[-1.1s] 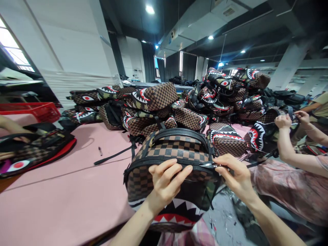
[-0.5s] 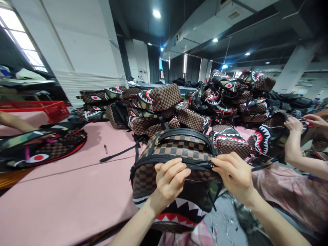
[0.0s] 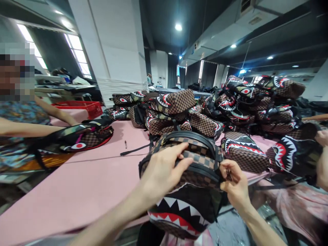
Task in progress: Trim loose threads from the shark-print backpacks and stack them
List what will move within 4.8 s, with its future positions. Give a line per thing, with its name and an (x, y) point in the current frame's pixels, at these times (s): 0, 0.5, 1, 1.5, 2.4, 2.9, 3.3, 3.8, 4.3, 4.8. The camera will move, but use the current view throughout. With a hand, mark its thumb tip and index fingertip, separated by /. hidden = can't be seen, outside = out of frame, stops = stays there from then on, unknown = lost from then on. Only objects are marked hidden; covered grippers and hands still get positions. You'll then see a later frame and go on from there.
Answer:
checkered shark-print backpack: (182, 186) (199, 188) (191, 180) (183, 185) (183, 182) (170, 183) (166, 175) (164, 185) (165, 185) (168, 189)
small black thread snips: (228, 175) (228, 178) (205, 175) (200, 158) (209, 149) (201, 148) (194, 134) (190, 132) (182, 130) (170, 135)
left hand: (191, 158)/(192, 150) (192, 136)/(193, 134) (199, 129)/(188, 139) (196, 127)/(190, 138) (182, 143)/(183, 139) (186, 167)/(185, 151) (182, 149)/(178, 139) (177, 169)/(177, 151) (180, 164)/(172, 149) (174, 188)/(169, 174)
right hand: (219, 180)/(220, 169) (219, 174)/(216, 167) (192, 176)/(197, 163) (195, 162)/(201, 154) (206, 148)/(207, 152) (208, 147)/(203, 146) (195, 137)/(192, 133) (182, 135)/(180, 131) (174, 137)/(171, 137) (162, 141)/(167, 146)

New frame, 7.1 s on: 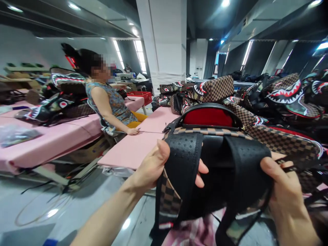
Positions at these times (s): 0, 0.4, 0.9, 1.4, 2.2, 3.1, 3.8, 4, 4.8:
checkered shark-print backpack: (211, 174) (201, 187) (200, 175) (203, 175) (200, 175) (197, 170) (198, 168) (198, 167) (197, 169)
small black thread snips: (284, 164) (227, 146) (223, 147) (196, 147) (219, 175) (220, 178) (205, 182) (189, 179) hidden
left hand: (165, 135)/(201, 151) (183, 137)/(194, 143) (187, 142)/(187, 145) (185, 141)/(182, 149) (187, 167)/(191, 173) (180, 174)/(188, 178) (182, 172)/(193, 178) (182, 171)/(194, 177) (186, 178)/(185, 175)
right hand: (258, 156)/(253, 157) (217, 147)/(218, 151) (217, 144)/(218, 149) (195, 147)/(195, 146) (213, 174)/(214, 178) (213, 179)/(216, 184) (207, 180)/(203, 173) (196, 179)/(190, 177) unknown

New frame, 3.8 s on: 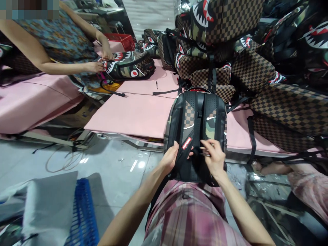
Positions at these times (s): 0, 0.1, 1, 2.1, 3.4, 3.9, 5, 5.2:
checkered shark-print backpack: (196, 137) (196, 135) (195, 137) (196, 137) (196, 138) (197, 137) (198, 126) (198, 128)
small black thread snips: (203, 150) (186, 148) hidden (221, 152) (236, 145) (229, 101) hidden hidden
left hand: (177, 141)/(190, 146) (177, 140)/(191, 146) (182, 147)/(182, 142) (204, 151)/(205, 151) (202, 144)/(204, 148) (193, 84)/(195, 84) (212, 88)/(206, 92) (210, 87)/(207, 92)
right hand: (206, 148)/(201, 142) (193, 148)/(186, 146) unknown

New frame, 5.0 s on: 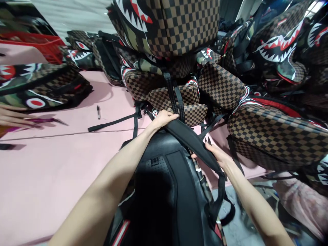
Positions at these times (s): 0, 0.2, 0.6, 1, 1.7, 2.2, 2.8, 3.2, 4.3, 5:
checkered shark-print backpack: (164, 195) (164, 197) (169, 212) (159, 221) (160, 215) (165, 206) (156, 226) (162, 242) (177, 245) (176, 243)
small black thread snips: hidden hidden hidden hidden (210, 150) (210, 150) (191, 162) (167, 165) (196, 206) (185, 173)
left hand: (178, 116)/(170, 123) (175, 115)/(172, 121) (123, 213)/(122, 185) (77, 157)/(90, 159) (84, 155)/(99, 157) unknown
right hand: (203, 142)/(197, 148) (204, 144)/(196, 150) (204, 146)/(197, 152) (202, 153)/(195, 156) (203, 154)/(195, 155) (204, 154)/(198, 153) (192, 165)/(186, 154) (163, 167)/(171, 167) (192, 202)/(187, 206) (185, 174)/(182, 172)

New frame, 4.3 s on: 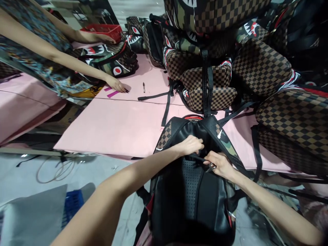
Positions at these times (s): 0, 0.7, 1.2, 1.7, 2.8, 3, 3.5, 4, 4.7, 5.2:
checkered shark-print backpack: (192, 184) (192, 184) (189, 183) (190, 182) (193, 216) (192, 218) (192, 223) (187, 222) (189, 214) (185, 211)
small black thread snips: (211, 166) (205, 141) (198, 142) (200, 140) hidden hidden hidden (208, 180) hidden hidden
left hand: (198, 151)/(199, 151) (189, 146)/(192, 142) (189, 146)/(191, 142) (187, 141)/(189, 137) (176, 237)/(184, 232) (176, 240)/(183, 237) (177, 243)/(184, 245) (185, 204)/(193, 191) (184, 183)/(185, 183) (182, 181)/(182, 181)
right hand: (208, 163)/(203, 164) (205, 142)/(203, 141) (200, 143)/(198, 142) (203, 140)/(199, 139) (207, 206)/(208, 204) (209, 213)/(209, 211) (205, 217)/(207, 217) (208, 181)/(211, 186) (203, 188)/(204, 187) (194, 185)/(199, 190)

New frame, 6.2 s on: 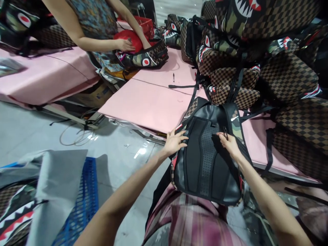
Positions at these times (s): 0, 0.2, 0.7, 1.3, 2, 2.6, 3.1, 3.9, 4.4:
checkered shark-print backpack: (209, 152) (208, 151) (207, 152) (207, 152) (207, 151) (209, 150) (209, 148) (217, 149) (221, 152)
small black thread snips: (224, 134) (209, 142) (194, 142) (192, 140) (190, 140) (192, 142) (251, 172) (254, 207) (211, 205)
left hand: (184, 142)/(187, 138) (187, 143)/(189, 141) (184, 140)/(186, 142) (183, 139)/(185, 141) (180, 136)/(183, 139) (180, 141)/(183, 139) (177, 152)/(176, 156) (198, 172)/(198, 171) (204, 177)/(202, 180)
right hand: (218, 136)/(215, 136) (208, 143)/(207, 141) (195, 143)/(196, 142) (193, 141)/(195, 142) (192, 141)/(193, 143) (194, 141)/(194, 141) (249, 171)/(252, 166) (260, 204)/(255, 196) (212, 200)/(209, 197)

